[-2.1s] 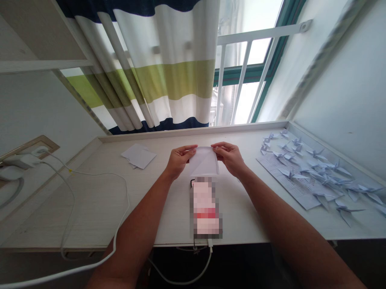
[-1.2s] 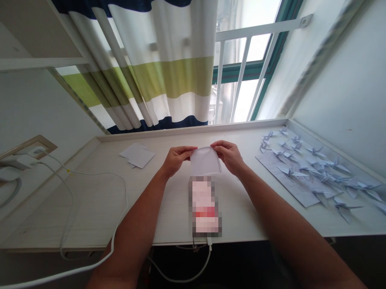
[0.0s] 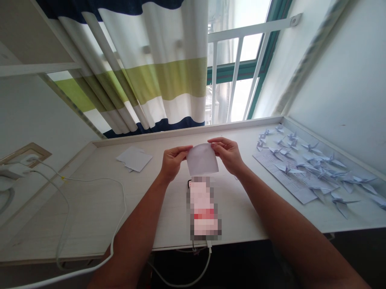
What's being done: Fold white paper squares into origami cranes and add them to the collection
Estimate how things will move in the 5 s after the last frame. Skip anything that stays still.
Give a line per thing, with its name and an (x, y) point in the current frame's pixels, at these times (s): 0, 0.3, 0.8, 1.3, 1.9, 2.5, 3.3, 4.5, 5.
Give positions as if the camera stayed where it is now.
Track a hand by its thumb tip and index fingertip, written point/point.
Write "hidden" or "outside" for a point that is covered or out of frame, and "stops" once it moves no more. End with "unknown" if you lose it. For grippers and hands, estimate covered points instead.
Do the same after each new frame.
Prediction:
white origami paper square: (202, 160) (203, 166) (204, 171) (204, 172) (204, 173) (205, 172) (208, 172) (208, 168) (210, 168)
left hand: (189, 151)/(191, 146) (191, 148)/(191, 157) (200, 158)/(200, 158) (199, 155)/(201, 158) (200, 155)/(199, 158) (200, 157)/(199, 159) (203, 158)/(202, 161) stops
right hand: (211, 144)/(208, 143) (207, 150)/(204, 153) (202, 154)/(200, 154) (199, 156)/(198, 157) (200, 156)/(200, 155) (200, 155)/(200, 159) (201, 153)/(203, 157) (204, 150)/(206, 156) (205, 150)/(207, 155)

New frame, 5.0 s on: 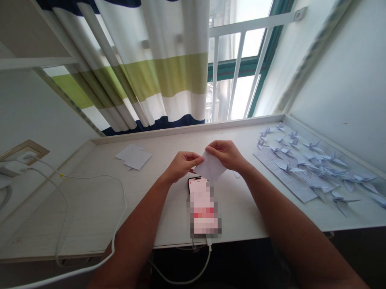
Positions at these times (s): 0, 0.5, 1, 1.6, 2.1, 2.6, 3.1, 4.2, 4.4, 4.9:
white origami paper square: (210, 166) (211, 164) (211, 163) (212, 164) (210, 163) (213, 162) (211, 160) (190, 145) (191, 146) (187, 144)
left hand: (205, 158)/(204, 161) (201, 152)/(203, 162) (205, 159)/(200, 163) (204, 161)/(202, 165) (203, 158)/(199, 164) (204, 155)/(202, 161) (198, 150)/(195, 158) (184, 154)/(184, 155) (184, 153)/(180, 150) (182, 150)/(178, 144)
right hand: (205, 148)/(207, 153) (207, 146)/(208, 151) (208, 145)/(209, 150) (210, 145)/(211, 150) (208, 146)/(209, 150) (210, 144)/(210, 149) (214, 141)/(215, 146) (205, 150)/(206, 149) (206, 150)/(208, 148) (205, 150)/(206, 145)

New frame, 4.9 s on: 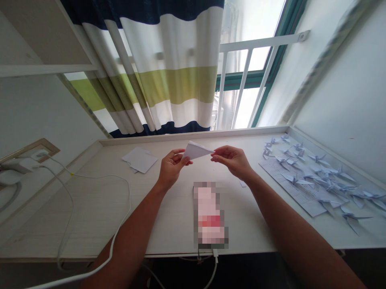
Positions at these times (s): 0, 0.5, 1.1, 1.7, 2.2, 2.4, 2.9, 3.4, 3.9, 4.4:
white origami paper square: (195, 151) (198, 152) (197, 152) (195, 156) (196, 157) (196, 162) (193, 164) (198, 163) (199, 164) (201, 168)
left hand: (191, 157)/(186, 150) (191, 159)/(188, 152) (191, 160)/(187, 149) (194, 161)/(193, 159) (194, 161)/(192, 160) (194, 160)/(189, 161) (192, 157)/(191, 155) (192, 158)/(190, 155) (197, 161)/(194, 157) (198, 162)/(197, 161)
right hand: (214, 157)/(214, 153) (214, 158)/(214, 153) (214, 157)/(214, 154) (210, 160)/(210, 159) (211, 160)/(210, 161) (210, 161)/(213, 157) (209, 159)/(211, 149) (211, 156)/(211, 154) stops

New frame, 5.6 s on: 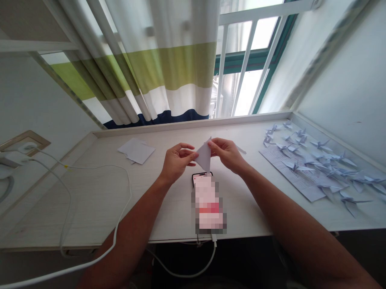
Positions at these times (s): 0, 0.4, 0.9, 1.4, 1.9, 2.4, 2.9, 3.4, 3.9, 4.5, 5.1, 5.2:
white origami paper square: (204, 156) (200, 149) (194, 156) (193, 160) (193, 151) (202, 146) (204, 143) (203, 148) (197, 146) (198, 150) (201, 158) (201, 160)
left hand: (200, 153)/(195, 150) (195, 148)/(191, 144) (192, 146)/(193, 146) (189, 144)/(190, 147) (183, 140)/(182, 144) (191, 145)/(187, 147) (196, 147)/(193, 149) (204, 156)/(195, 140) (186, 144)/(188, 147) (182, 149)/(188, 144) (194, 154)/(191, 153) (197, 157)/(195, 151)
right hand: (207, 144)/(203, 147) (198, 156)/(198, 159) (197, 160)/(203, 169) (197, 158)/(202, 167) (201, 160)/(198, 145) (202, 158)/(199, 148) (211, 151)/(205, 152) (203, 152)/(211, 160) (210, 146)/(210, 151) (215, 146)/(209, 143) (209, 149)/(208, 148) (206, 154)/(203, 155)

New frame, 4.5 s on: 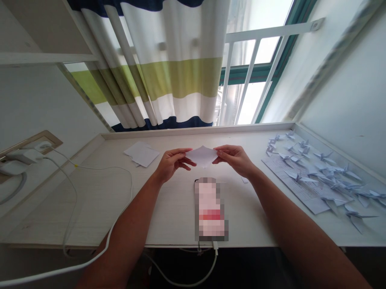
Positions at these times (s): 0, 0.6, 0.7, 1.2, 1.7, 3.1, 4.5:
white origami paper square: (202, 156) (204, 164) (205, 166) (205, 158) (213, 166) (207, 176) (214, 166)
left hand: (187, 154)/(192, 150) (199, 160)/(195, 158) (201, 162)/(199, 157) (206, 163)/(204, 165) (212, 170)/(211, 168) (206, 160)/(207, 163) (213, 166)/(213, 166)
right hand: (219, 153)/(213, 150) (212, 155)/(212, 155) (210, 160)/(206, 161) (209, 160)/(206, 162) (212, 152)/(208, 156) (208, 159)/(204, 159) (216, 146)/(216, 150)

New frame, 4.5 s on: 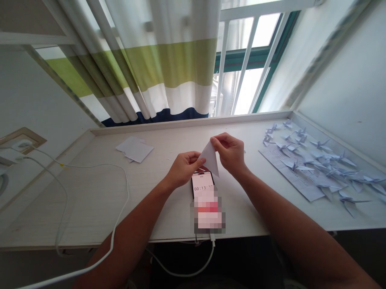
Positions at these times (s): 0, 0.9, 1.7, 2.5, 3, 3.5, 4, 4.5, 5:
white origami paper square: (210, 158) (192, 145) (191, 145) (197, 147) (198, 145) (200, 143) stops
left hand: (208, 159)/(209, 159) (193, 148)/(192, 147) (192, 148)/(189, 147) (197, 149)/(196, 146) (197, 148)/(199, 149) (194, 147)/(200, 146) (193, 147)/(200, 148) (193, 147)/(197, 146) (193, 146)/(198, 150)
right hand: (211, 137)/(212, 142) (199, 157)/(201, 161) (201, 159)/(204, 164) (203, 151)/(202, 157) (203, 149)/(201, 156) (205, 147)/(203, 155) (206, 146)/(204, 153) (206, 146)/(203, 153) (205, 148)/(201, 149)

